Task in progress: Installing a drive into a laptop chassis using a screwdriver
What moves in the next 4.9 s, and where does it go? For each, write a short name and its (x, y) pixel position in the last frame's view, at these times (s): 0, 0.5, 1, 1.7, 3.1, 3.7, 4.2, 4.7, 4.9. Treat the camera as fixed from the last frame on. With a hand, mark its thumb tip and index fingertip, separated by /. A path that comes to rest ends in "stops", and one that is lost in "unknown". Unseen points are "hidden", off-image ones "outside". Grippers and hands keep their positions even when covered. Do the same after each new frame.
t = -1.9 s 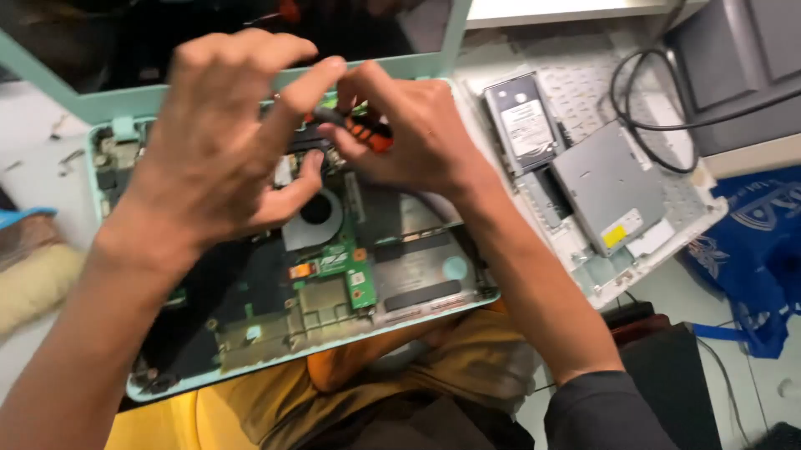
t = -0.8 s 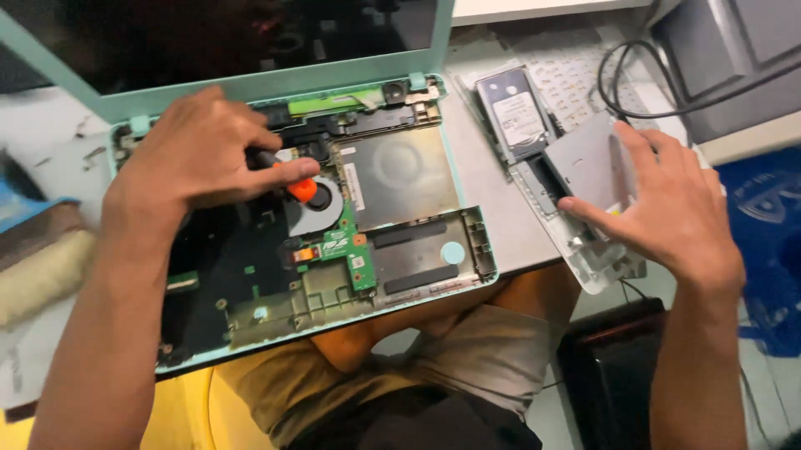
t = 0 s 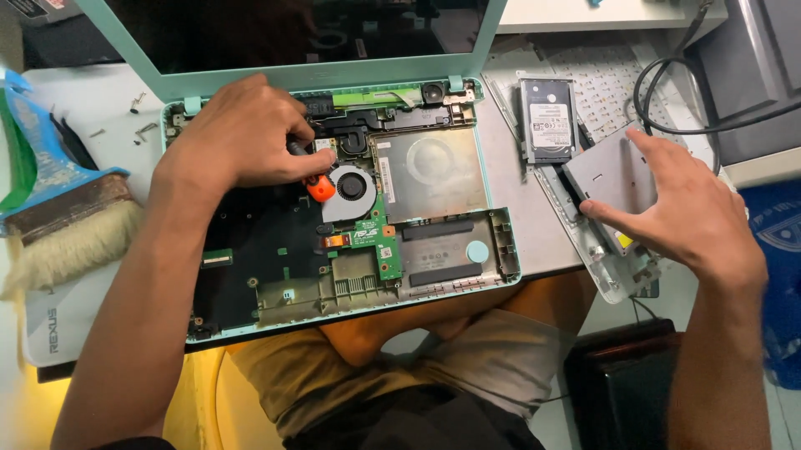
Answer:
orange and black screwdriver: (308, 170) (308, 172) (313, 178) (258, 136) (279, 141) (281, 144) (291, 155) stops
silver optical drive: (613, 183) (607, 183) (627, 178) (493, 166) (508, 76) (453, 156) (447, 158) (442, 148) (443, 150)
left hand: (328, 157)/(300, 143) (323, 157)/(294, 142) (323, 157)/(296, 140) (258, 82)/(218, 129) (296, 92)/(252, 131) (302, 94)/(252, 129) (314, 103)/(256, 141) stops
right hand: (584, 214)/(641, 136) (584, 217)/(595, 138) (596, 210)/(609, 140) (505, 88)/(458, 140) (537, 94)/(574, 69) (502, 171)/(500, 186) (511, 194)/(484, 188) (482, 203)/(485, 187) (480, 206)/(485, 197)

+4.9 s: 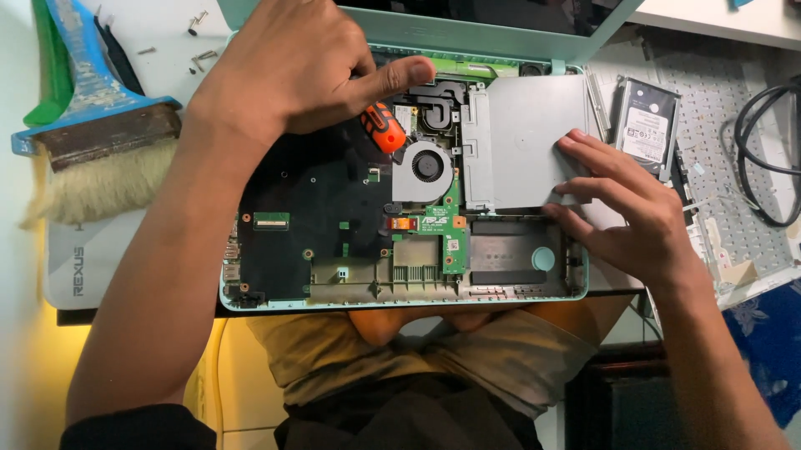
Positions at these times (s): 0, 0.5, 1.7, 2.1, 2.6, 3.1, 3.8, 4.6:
orange and black screwdriver: (377, 119) (376, 122) (378, 127) (379, 128) (378, 122) (398, 157) (438, 194) (434, 196)
silver optical drive: (528, 143) (528, 148) (522, 155) (520, 155) (518, 149) (515, 152) (533, 151) (541, 153)
left hand: (429, 68)/(331, 93) (430, 73)/(329, 94) (435, 84)/(328, 95) (435, 83)/(327, 93) (432, 74)/(333, 93) (447, 154)/(395, 138) (460, 175)/(438, 192) (463, 179)/(438, 194)
right hand: (553, 210)/(566, 204) (551, 216)/(562, 212) (539, 166)/(572, 111) (499, 222)/(509, 138) (492, 212)/(487, 164) (553, 153)/(568, 125) (574, 140)/(586, 109) (562, 147)/(593, 106)

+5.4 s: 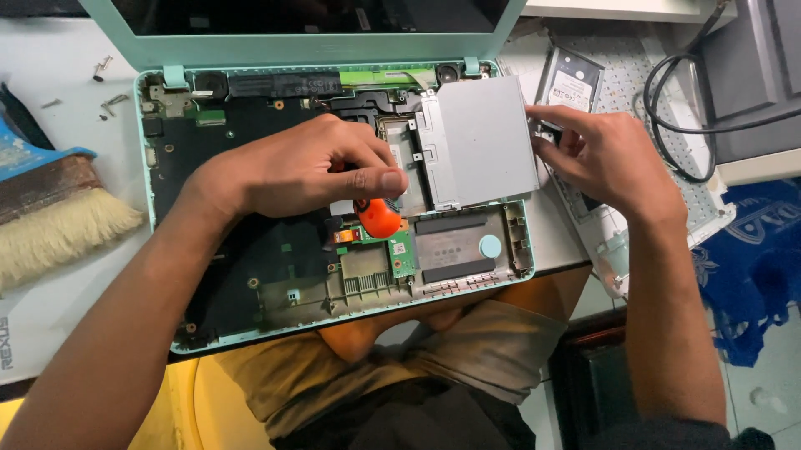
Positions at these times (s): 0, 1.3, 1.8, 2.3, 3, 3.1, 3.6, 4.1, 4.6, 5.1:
orange and black screwdriver: (372, 207) (323, 139) (328, 144) (330, 145) (337, 152) (340, 153) (311, 126) (322, 136) (321, 144) (329, 150)
hard drive with white label in a metal bracket: (569, 90) (585, 79) stops
left hand: (396, 185)/(378, 203) (325, 67)/(354, 130) (331, 69)/(341, 136) (341, 69)/(330, 143) (342, 80)/(326, 145) (348, 84)/(321, 147) (327, 48)/(310, 113) (339, 61)/(320, 120) (335, 68)/(314, 136) (344, 79)/(297, 132)
right hand: (542, 148)/(530, 108) (430, 188)/(436, 111) (445, 147)/(494, 104) (405, 183)/(497, 102) (411, 178)/(495, 105) (413, 175)/(498, 100) (482, 95)/(524, 84) (403, 148)/(517, 99) (404, 174)/(512, 86) (409, 176)/(511, 79)

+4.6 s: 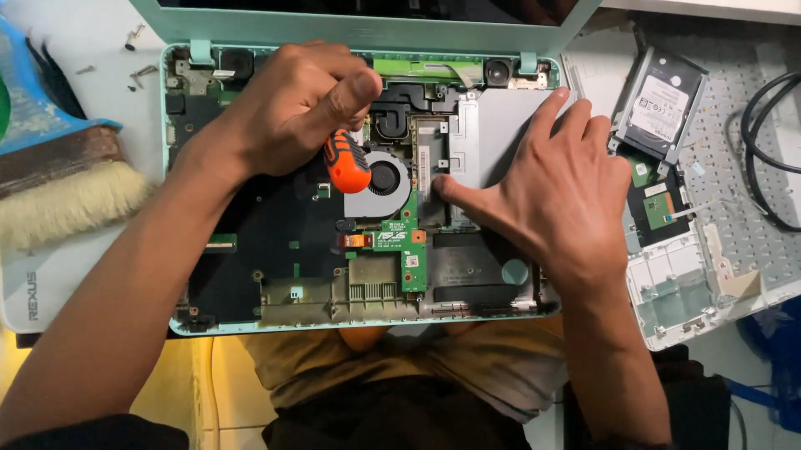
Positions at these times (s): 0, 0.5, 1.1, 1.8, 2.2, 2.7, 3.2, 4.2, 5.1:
orange and black screwdriver: (343, 153) (339, 164) (352, 180) stops
silver optical drive: (511, 153) (512, 155) (529, 151) (513, 149) (517, 147) (495, 154) (495, 153) (488, 155) (497, 156)
left hand: (365, 79)/(339, 137) (375, 90)/(323, 130) (406, 127)/(346, 136) (400, 127)/(343, 139) (403, 131)/(344, 143) (404, 128)/(346, 141) (409, 135)/(351, 149) (410, 129)/(350, 148) (414, 122)/(355, 122)
right hand: (432, 184)/(570, 104) (436, 188)/(571, 96) (504, 92)/(590, 115) (556, 83)/(561, 71) (580, 68)/(569, 49) (550, 85)/(546, 62) (543, 82)/(538, 61) (488, 84)/(543, 82) (478, 109)/(552, 84)

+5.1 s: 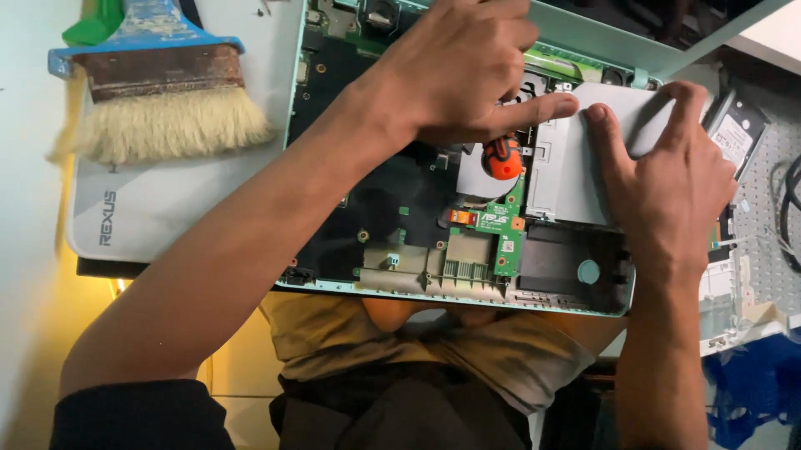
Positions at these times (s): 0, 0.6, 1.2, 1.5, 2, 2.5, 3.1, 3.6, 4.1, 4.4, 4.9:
orange and black screwdriver: (501, 150) (506, 123) (494, 131) (483, 120) (478, 115) (486, 119) (476, 121) (381, 114) stops
silver optical drive: (591, 155) (594, 158) (589, 158) (590, 159) (599, 157) (589, 158) (617, 163) (606, 156) (627, 160) (634, 155) (643, 158)
left hand: (574, 103)/(485, 90) (574, 64)/(488, 57) (560, 78)/(474, 74) (549, 69)/(468, 70) (549, 60)/(475, 72) (559, 63)/(481, 74) (517, 81)/(471, 71) (549, 116)/(566, 86) (601, 149)/(603, 80) (594, 136)/(599, 76) (590, 109)/(611, 66)
right hand: (591, 105)/(668, 98) (586, 111)/(655, 123) (598, 257)/(621, 115) (590, 245)/(606, 119) (548, 207)/(625, 86) (545, 205)/(617, 77) (604, 146)/(645, 94) (642, 144)/(669, 142) (665, 148)/(677, 118) (636, 161)/(717, 105) (707, 155)/(708, 136)

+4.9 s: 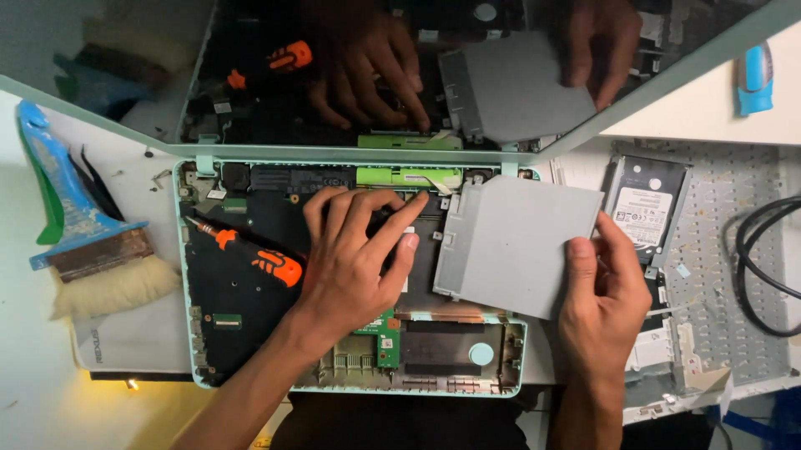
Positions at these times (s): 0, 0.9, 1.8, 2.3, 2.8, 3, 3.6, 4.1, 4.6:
silver optical drive: (518, 245) (489, 304) (477, 261) (472, 267) (469, 276) (465, 270) (462, 272) (457, 279) (456, 275)
left hand: (410, 236)/(423, 195) (430, 249)/(451, 207) (423, 230)/(447, 186) (398, 214)/(444, 190) (400, 229)/(448, 198) (393, 224)/(439, 190) (394, 233)/(444, 190) (390, 226)/(442, 186) (398, 224)/(446, 183)
right hand: (576, 246)/(592, 216) (567, 300)/(556, 265) (528, 254)/(550, 215) (522, 257)/(538, 219) (512, 258)/(548, 215) (504, 259)/(522, 216) (390, 284)/(507, 207) (388, 283)/(504, 217) (425, 280)/(482, 208)

